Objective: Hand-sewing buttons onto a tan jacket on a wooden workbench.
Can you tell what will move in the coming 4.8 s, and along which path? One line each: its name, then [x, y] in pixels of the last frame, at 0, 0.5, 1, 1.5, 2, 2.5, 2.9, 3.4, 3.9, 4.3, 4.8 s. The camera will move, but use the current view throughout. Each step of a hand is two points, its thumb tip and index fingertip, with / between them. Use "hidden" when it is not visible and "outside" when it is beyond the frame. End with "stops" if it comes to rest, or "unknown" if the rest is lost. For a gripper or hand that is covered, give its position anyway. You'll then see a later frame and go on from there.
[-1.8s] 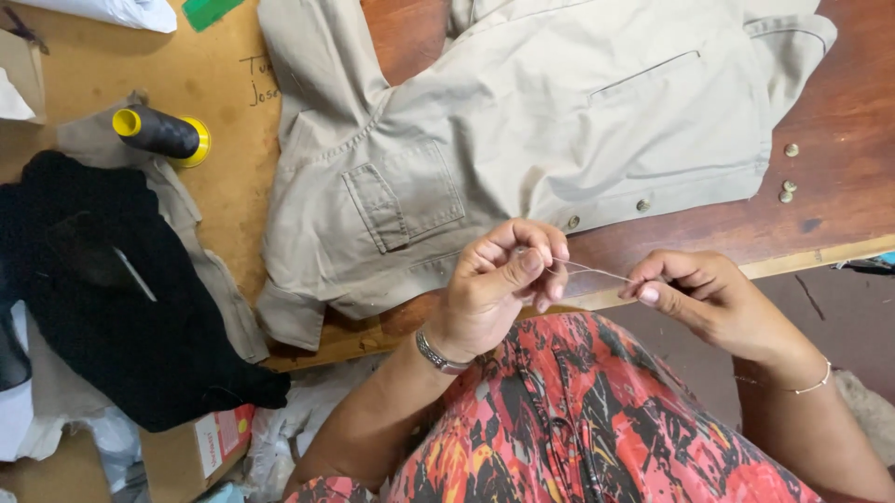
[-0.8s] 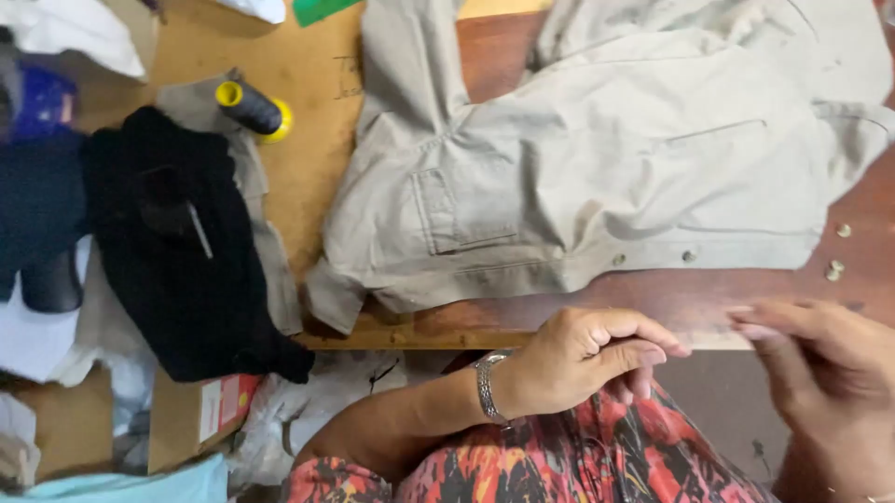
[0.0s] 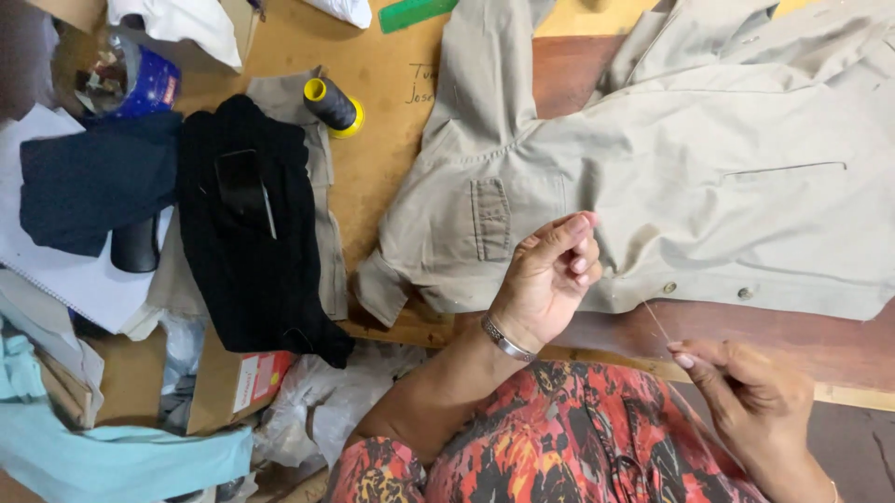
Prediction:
sewing needle with thread: [666, 340] [653, 360] [650, 391] [713, 379] [751, 351] [699, 395] [731, 363] [830, 344] outside [629, 293] [655, 270]
left hand: [581, 225]/[591, 221] [573, 220]/[581, 219] [584, 237]/[587, 228] [584, 286]/[575, 296] [612, 365]/[580, 360] [578, 394]/[540, 381] [551, 387]/[533, 376] [598, 393]/[593, 396] [585, 334]/[599, 328] [606, 296]/[610, 299] [614, 306]/[605, 288]
right hand: [686, 355]/[683, 350] [672, 375]/[663, 362] [669, 402]/[654, 392] [730, 391]/[728, 381] [773, 347]/[774, 341] [718, 406]/[713, 401] [748, 374]/[741, 372] [851, 340]/[842, 339] [883, 361]/[883, 341] [646, 308]/[637, 298] [654, 301]/[657, 290]

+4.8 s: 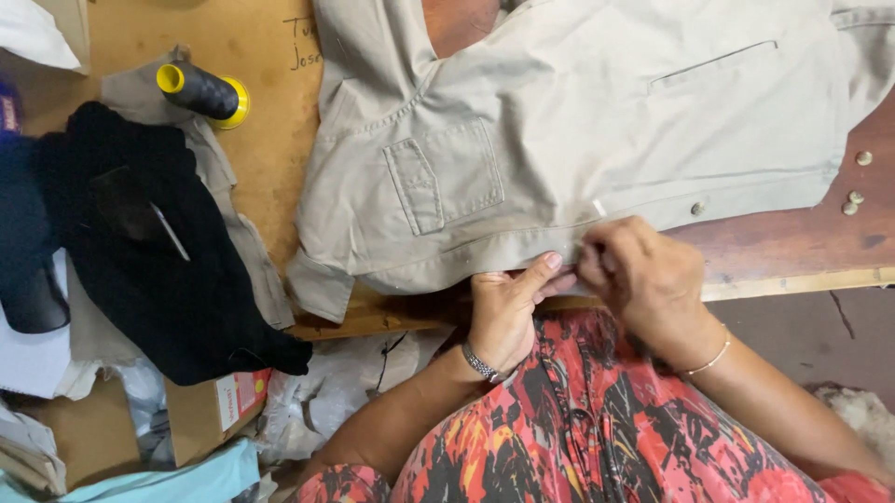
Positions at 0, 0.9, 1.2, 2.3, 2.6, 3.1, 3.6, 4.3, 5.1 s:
sewing needle with thread: [598, 210] [576, 251] [572, 250] [573, 255] [568, 268] [860, 306] [742, 326] [767, 320] [637, 217]
small brown button: [849, 208] [849, 208] [849, 208] [849, 208] [849, 208] [849, 208] [849, 208] [756, 211] [636, 215]
left hand: [564, 257]/[552, 239] [562, 262]/[553, 244] [563, 262]/[554, 246] [573, 256]/[561, 235] [564, 255]/[559, 241] [560, 260]/[551, 280] [748, 245]/[742, 244] [869, 199]/[845, 211] [630, 211]/[636, 203]
right hand: [603, 242]/[604, 231] [605, 239]/[589, 244] [605, 240]/[586, 247] [584, 260]/[576, 254] [599, 263]/[590, 264] outside/[881, 332] [761, 330]/[746, 324] [783, 324]/[768, 323] [643, 214]/[640, 211]

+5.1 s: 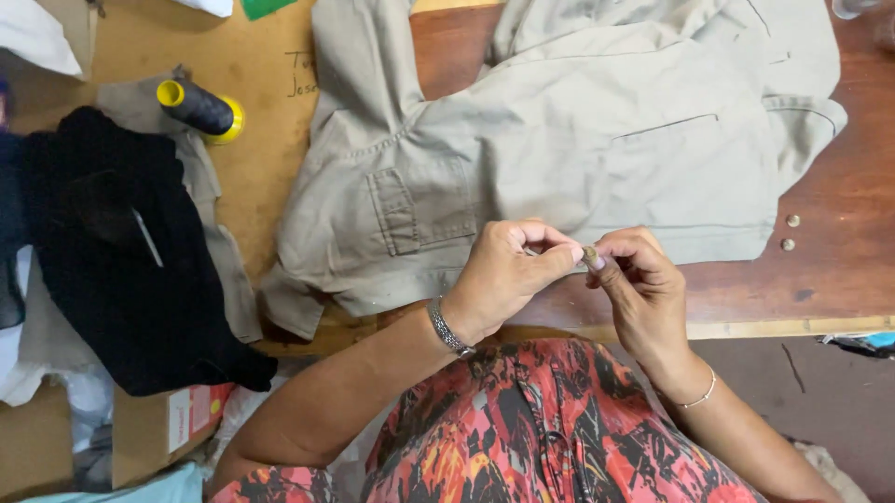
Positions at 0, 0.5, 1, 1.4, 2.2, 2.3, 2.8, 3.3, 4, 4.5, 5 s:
sewing needle with thread: [589, 257] [556, 267] [726, 362] [723, 344] [520, 290] [520, 290] [527, 300] [513, 290] [522, 303] [519, 284] [517, 282]
small brown button: [590, 256] [563, 262] [546, 286] [513, 281] [522, 287] [523, 288] [516, 288] stops
left hand: [579, 251]/[585, 244] [545, 272]/[551, 271] [488, 295]/[493, 306] [502, 284]/[510, 284] [517, 295]/[514, 291] [517, 298]/[514, 293] [516, 294]/[508, 282] [515, 292]/[501, 269] [512, 288]/[499, 268] stops
right hand: [594, 255]/[592, 253] [588, 271]/[583, 271] [732, 357]/[748, 380] [818, 403]/[780, 396] [525, 296]/[527, 281] [526, 294]/[525, 281] [538, 292]/[537, 270] [522, 290]/[517, 284] [540, 293]/[536, 296] [541, 295]/[529, 292] [540, 297]/[526, 290]

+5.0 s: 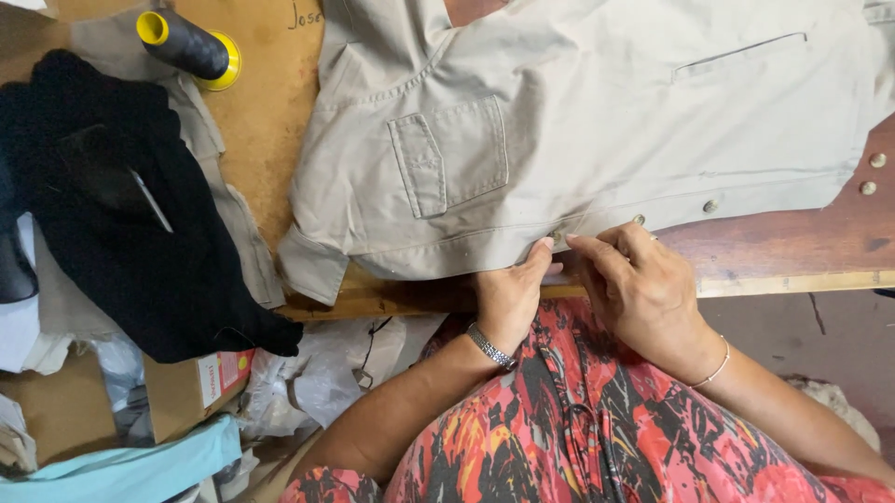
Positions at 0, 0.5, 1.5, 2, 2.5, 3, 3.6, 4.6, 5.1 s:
sewing needle with thread: [565, 239] [562, 237] [555, 235] [551, 229] hidden hidden [626, 253] [664, 284] hidden
small brown button: [557, 238] [556, 237] [554, 237] [552, 234] [577, 232] [576, 236] [578, 234] [587, 243] [578, 241]
left hand: [550, 241]/[535, 219] [552, 244]/[532, 215] [556, 241]/[542, 219] [548, 233]/[531, 217] [575, 243]/[567, 235] [577, 238]/[571, 240] [573, 242]/[568, 244] [575, 251]/[576, 249] [575, 247]/[564, 242]
right hand: [591, 254]/[576, 248] [591, 252]/[574, 248] [585, 254]/[559, 234] [568, 252]/[568, 229] [572, 247]/[566, 255] [568, 246]/[557, 250] [669, 265]/[666, 267] [679, 303]/[667, 273] [568, 246]/[553, 242]

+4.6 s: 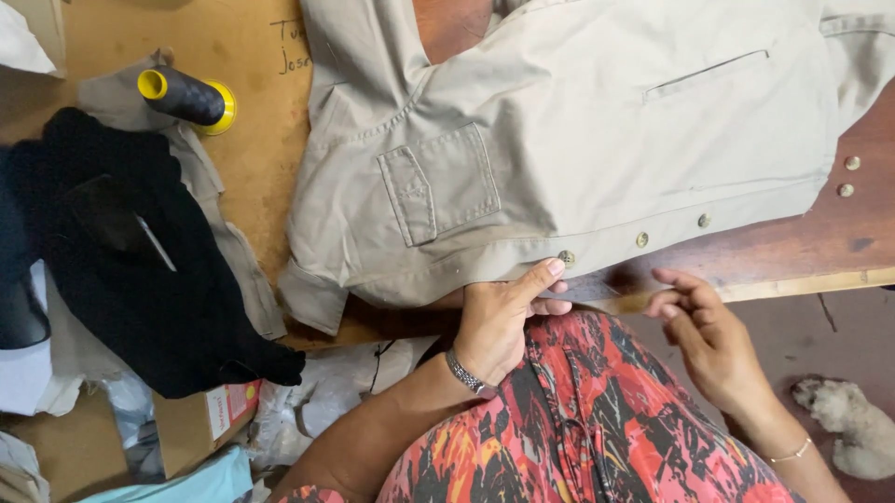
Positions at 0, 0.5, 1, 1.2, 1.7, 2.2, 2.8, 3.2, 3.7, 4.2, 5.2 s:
sewing needle with thread: [649, 293] hidden hidden hidden hidden hidden hidden hidden [550, 262] [764, 182] [556, 255]
right hand: [665, 311]/[651, 283] [554, 262]/[539, 258] [566, 263]/[573, 239] [570, 263]/[579, 236] [563, 264]/[573, 241] [562, 263]/[572, 234] [562, 258]/[570, 230] [559, 269]/[566, 245] [577, 271]/[569, 254] [840, 216]/[853, 209] [583, 268]/[563, 250]

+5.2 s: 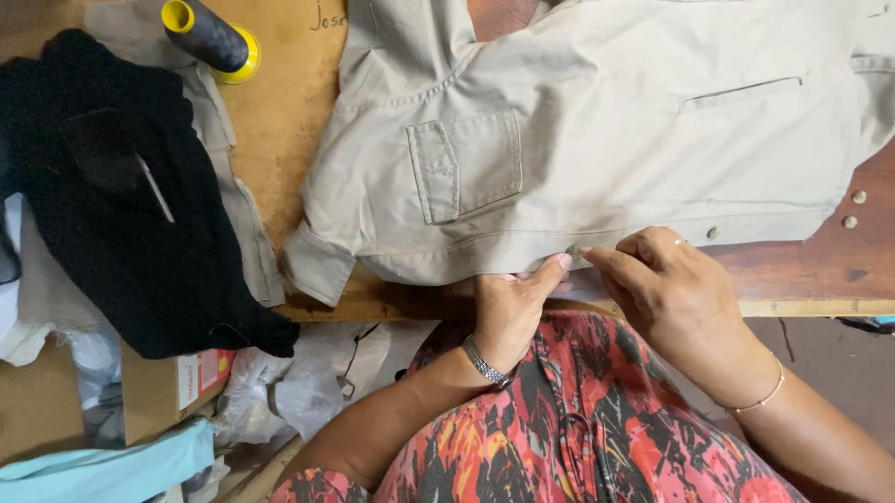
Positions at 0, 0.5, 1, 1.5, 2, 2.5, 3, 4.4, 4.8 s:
sewing needle with thread: [580, 253] [578, 253] [582, 256] [566, 252] [555, 253] [595, 276] [623, 292] hidden hidden
small brown button: [573, 253] [572, 253] [572, 253] [567, 252] [577, 250] [588, 249] [588, 249] [587, 252] [593, 256]
left hand: [568, 260]/[565, 257] [569, 260]/[561, 254] [566, 261]/[555, 246] [565, 256]/[556, 246] [547, 263]/[546, 265] [566, 262]/[571, 268] [552, 262]/[556, 270] [584, 257]/[574, 250] [585, 257]/[577, 256]
right hand: [605, 269]/[590, 248] [604, 272]/[590, 253] [604, 268]/[592, 256] [602, 266]/[575, 247] [571, 256]/[558, 239] [569, 254]/[569, 272] [643, 285]/[644, 286] [568, 273]/[565, 267] [581, 271]/[588, 258]

